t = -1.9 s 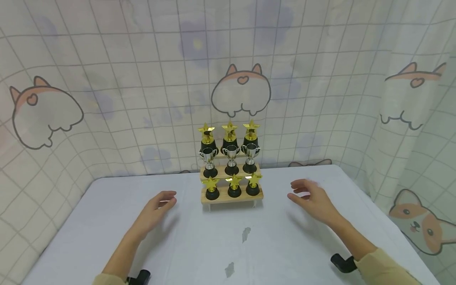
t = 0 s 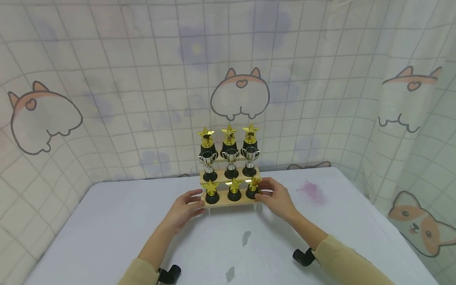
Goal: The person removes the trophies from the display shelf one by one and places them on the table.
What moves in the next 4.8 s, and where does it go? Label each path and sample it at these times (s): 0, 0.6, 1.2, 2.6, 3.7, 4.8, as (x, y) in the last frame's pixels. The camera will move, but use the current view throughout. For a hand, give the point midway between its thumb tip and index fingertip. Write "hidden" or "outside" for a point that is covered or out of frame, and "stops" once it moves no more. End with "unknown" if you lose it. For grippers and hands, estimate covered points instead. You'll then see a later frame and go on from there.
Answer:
small gold star trophy with black base: (253, 188) (253, 188) (253, 188) (253, 188) (237, 210) (218, 222)
right hand: (255, 186) (253, 188) (251, 190) (252, 189) (236, 211) (219, 223)

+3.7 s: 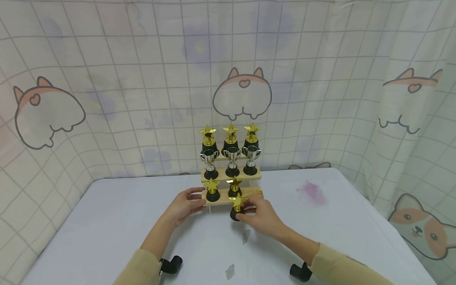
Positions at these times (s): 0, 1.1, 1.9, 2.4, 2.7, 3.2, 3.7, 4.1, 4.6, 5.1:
small gold star trophy with black base: (237, 208) (218, 220) (212, 220) stops
right hand: (237, 209) (219, 221) (213, 217) (213, 214) (220, 216) (230, 207) (239, 192) (239, 187) (236, 188) (235, 190)

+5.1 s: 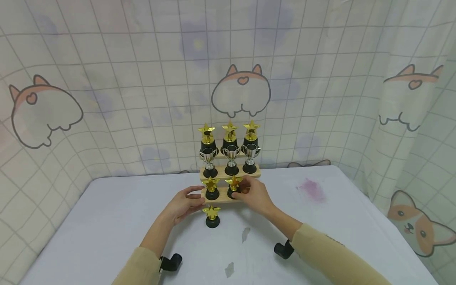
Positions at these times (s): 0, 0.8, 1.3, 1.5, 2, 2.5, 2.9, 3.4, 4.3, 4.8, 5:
small gold star trophy with black base: (233, 187) (232, 188) (234, 188) (235, 189) (235, 193) (235, 200) (234, 206) (235, 212) (234, 216) stops
right hand: (234, 188) (232, 190) (233, 189) (233, 189) (233, 194) (232, 200) (231, 207) (231, 211) stops

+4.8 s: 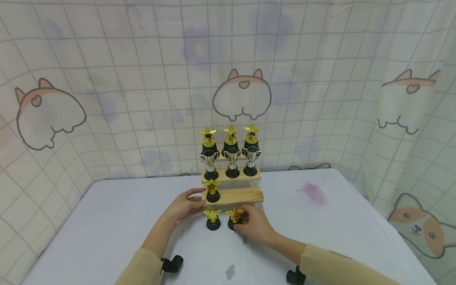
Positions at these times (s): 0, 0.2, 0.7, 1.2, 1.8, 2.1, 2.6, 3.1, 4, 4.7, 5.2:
right hand: (234, 217) (234, 216) (235, 213) (241, 210) (245, 195) (238, 192) (222, 191) (217, 191) (212, 191) (213, 191) (216, 189)

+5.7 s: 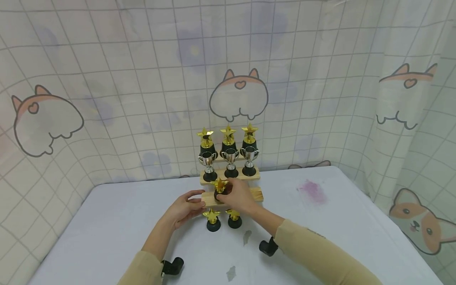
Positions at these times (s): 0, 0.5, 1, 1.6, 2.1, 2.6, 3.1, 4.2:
small gold star trophy with black base: (220, 191) (225, 190) (235, 191) (244, 193) (250, 195) (255, 203) (255, 209) (254, 215)
right hand: (220, 188) (225, 189) (233, 190) (242, 192) (248, 195) (253, 201) (253, 208) (252, 213)

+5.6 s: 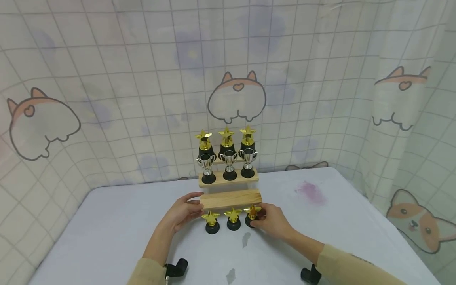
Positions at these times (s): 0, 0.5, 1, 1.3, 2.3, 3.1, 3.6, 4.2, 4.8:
right hand: (250, 213) (254, 213) (263, 206) (265, 194) (254, 170) (248, 166) stops

